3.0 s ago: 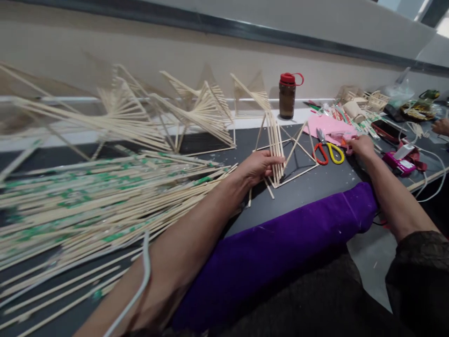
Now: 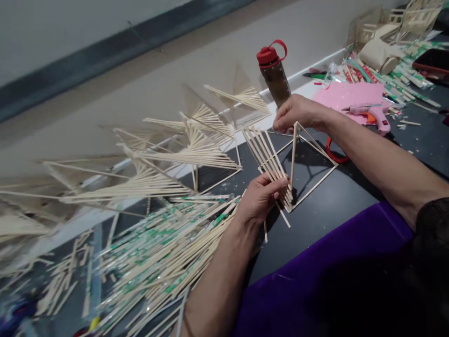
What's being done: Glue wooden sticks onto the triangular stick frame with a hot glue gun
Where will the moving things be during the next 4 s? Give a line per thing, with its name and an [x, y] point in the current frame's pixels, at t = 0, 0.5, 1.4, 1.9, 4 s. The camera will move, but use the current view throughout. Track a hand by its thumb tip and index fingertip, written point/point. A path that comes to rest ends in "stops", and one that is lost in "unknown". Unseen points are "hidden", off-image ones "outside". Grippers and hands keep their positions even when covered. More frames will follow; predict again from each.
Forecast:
right hand: [276, 129]/[276, 131] [268, 132]/[268, 133] [263, 135]/[262, 137] [263, 135]/[262, 137] [264, 133]/[268, 139]

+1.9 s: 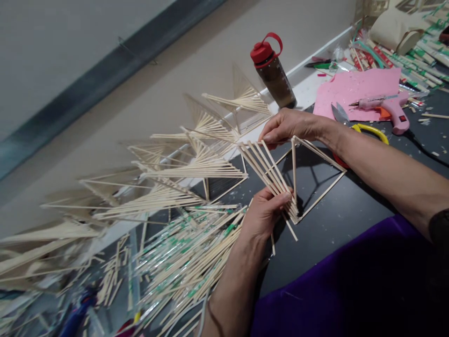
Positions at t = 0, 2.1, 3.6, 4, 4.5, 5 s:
right hand: [264, 143]/[263, 146] [265, 140]/[269, 147] [263, 141]/[266, 145] [265, 141]/[271, 145] [264, 140]/[267, 145] [263, 138]/[274, 146]

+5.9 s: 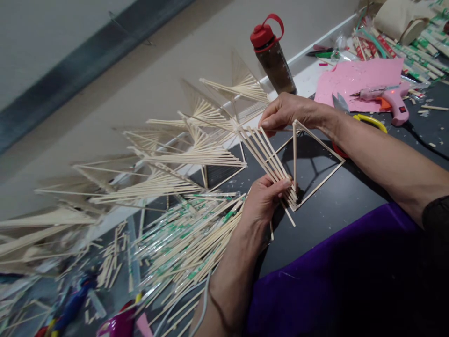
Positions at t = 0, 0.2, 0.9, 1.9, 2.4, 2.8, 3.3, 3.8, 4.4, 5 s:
right hand: [263, 128]/[272, 132] [265, 129]/[272, 132] [265, 129]/[273, 131] [261, 129]/[267, 133] [262, 129]/[267, 133] [261, 82]/[265, 91] [304, 192]/[326, 203] [296, 188]/[303, 192] [297, 185]/[302, 191] [298, 183]/[303, 195]

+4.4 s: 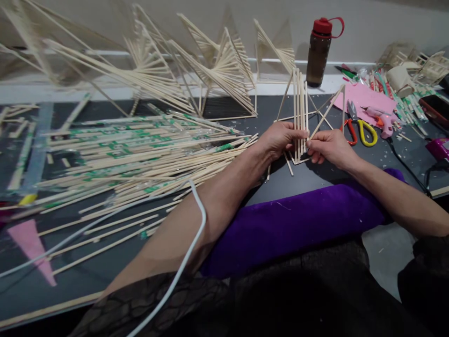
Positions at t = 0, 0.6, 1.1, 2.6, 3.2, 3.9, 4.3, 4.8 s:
pink hot glue gun: [382, 118] [382, 118] [382, 118] [384, 117] [400, 99] [349, 140] [346, 144] [344, 146]
right hand: [304, 144]/[307, 150] [306, 143]/[308, 152] [304, 142]/[309, 152] [382, 119]/[378, 122] [404, 108]/[399, 113] [347, 166]/[346, 154] [346, 168]/[346, 170] [345, 169]/[349, 173]

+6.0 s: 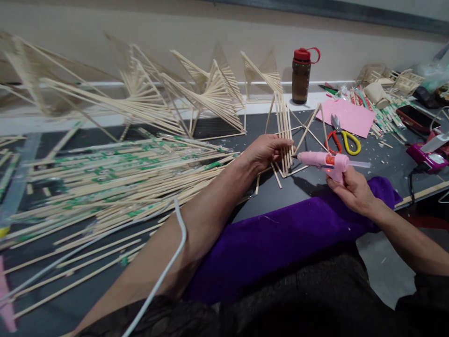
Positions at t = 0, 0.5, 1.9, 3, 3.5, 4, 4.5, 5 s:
pink hot glue gun: [328, 163] [323, 169] [327, 168] [375, 118] [371, 120] [363, 125] stops
right hand: [331, 181]/[335, 182] [328, 185]/[319, 174] [331, 183]/[324, 173] [376, 127]/[376, 123] [366, 131]/[367, 127] [341, 140]/[342, 145] [292, 157]/[294, 161] [294, 157]/[293, 161]

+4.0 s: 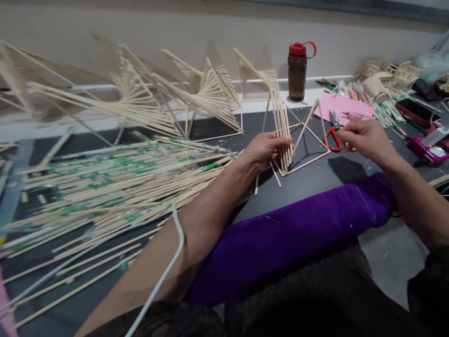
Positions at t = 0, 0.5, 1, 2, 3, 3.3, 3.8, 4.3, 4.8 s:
right hand: [340, 137]/[340, 142] [290, 156]/[293, 160] [292, 156]/[292, 160] [294, 156]/[295, 162] [292, 156]/[296, 161] [293, 156]/[294, 161] [322, 114]/[318, 122] [283, 104]/[281, 103] [279, 104]/[280, 107]

